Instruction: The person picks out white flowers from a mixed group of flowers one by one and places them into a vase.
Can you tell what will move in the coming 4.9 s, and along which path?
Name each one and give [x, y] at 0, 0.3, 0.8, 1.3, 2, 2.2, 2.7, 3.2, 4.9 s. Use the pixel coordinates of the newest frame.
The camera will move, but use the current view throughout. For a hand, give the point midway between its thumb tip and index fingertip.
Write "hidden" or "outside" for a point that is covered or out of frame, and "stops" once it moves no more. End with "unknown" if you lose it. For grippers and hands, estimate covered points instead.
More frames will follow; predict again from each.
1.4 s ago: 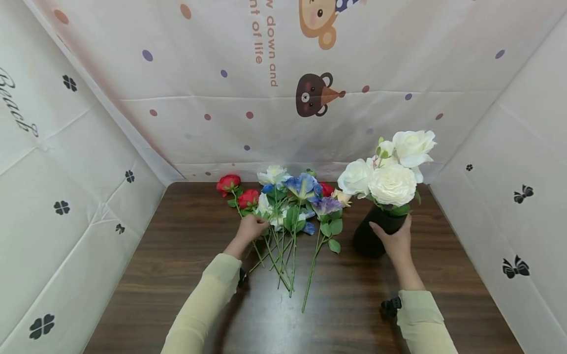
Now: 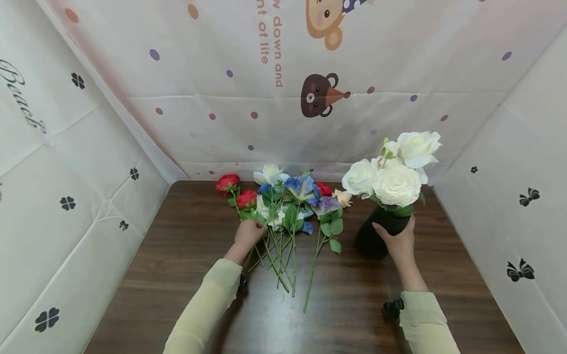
large white iris flower: [271, 177] [271, 177] [271, 177] [271, 177] [271, 177] [272, 177] [268, 163] [267, 134] hidden
left hand: [263, 233] [268, 226] [274, 239] [279, 228] [277, 197] [278, 196] [274, 185] [276, 170] unknown

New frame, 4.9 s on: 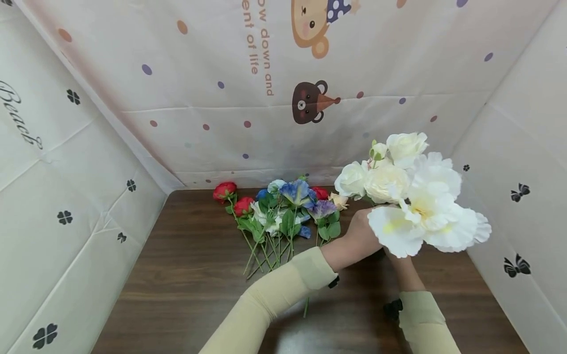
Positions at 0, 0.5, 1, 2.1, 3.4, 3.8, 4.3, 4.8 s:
large white iris flower: hidden hidden [424, 191] [422, 219] stops
white iris flower: [278, 222] [278, 222] [278, 222] [278, 222] [276, 222] [283, 216] [282, 196] [272, 189]

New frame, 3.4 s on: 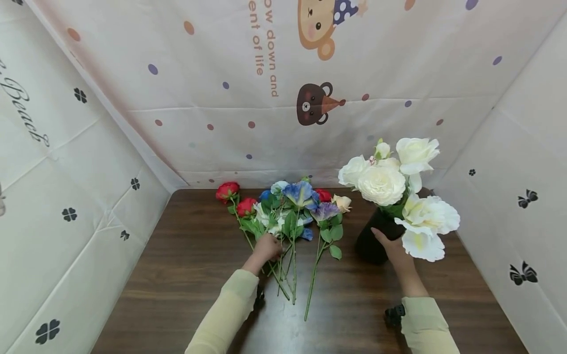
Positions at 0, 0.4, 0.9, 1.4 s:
white iris flower: [278, 223] [285, 217] [285, 198] [275, 190]
left hand: [283, 254] [291, 247] [290, 228] [280, 219]

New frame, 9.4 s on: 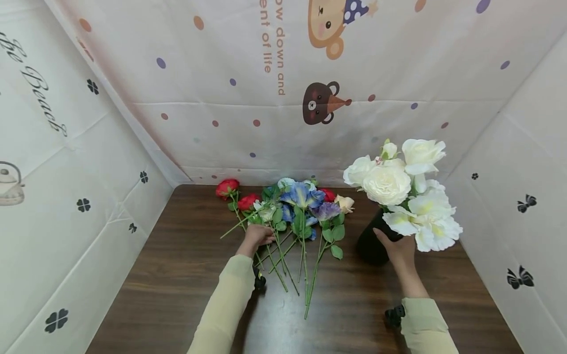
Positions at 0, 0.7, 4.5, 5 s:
white iris flower: [265, 210] [266, 214] [418, 219] [403, 213]
left hand: [272, 232] [270, 233] [396, 229] [399, 225]

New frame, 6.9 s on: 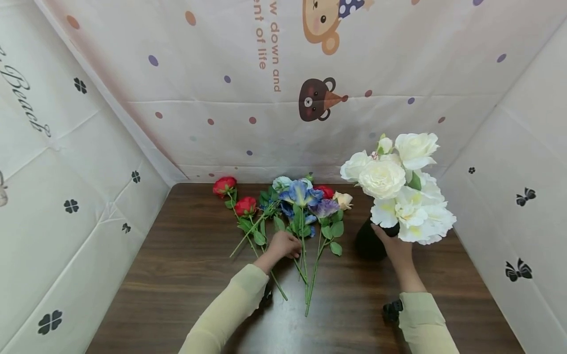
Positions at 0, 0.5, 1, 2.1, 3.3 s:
white rose with leafy stem: [299, 220] [299, 218] [302, 215] [301, 206] hidden
blue iris flower: [299, 193] [301, 192] [303, 188] [288, 185] [258, 225]
left hand: [304, 249] [308, 258] [310, 249] [305, 237] unknown

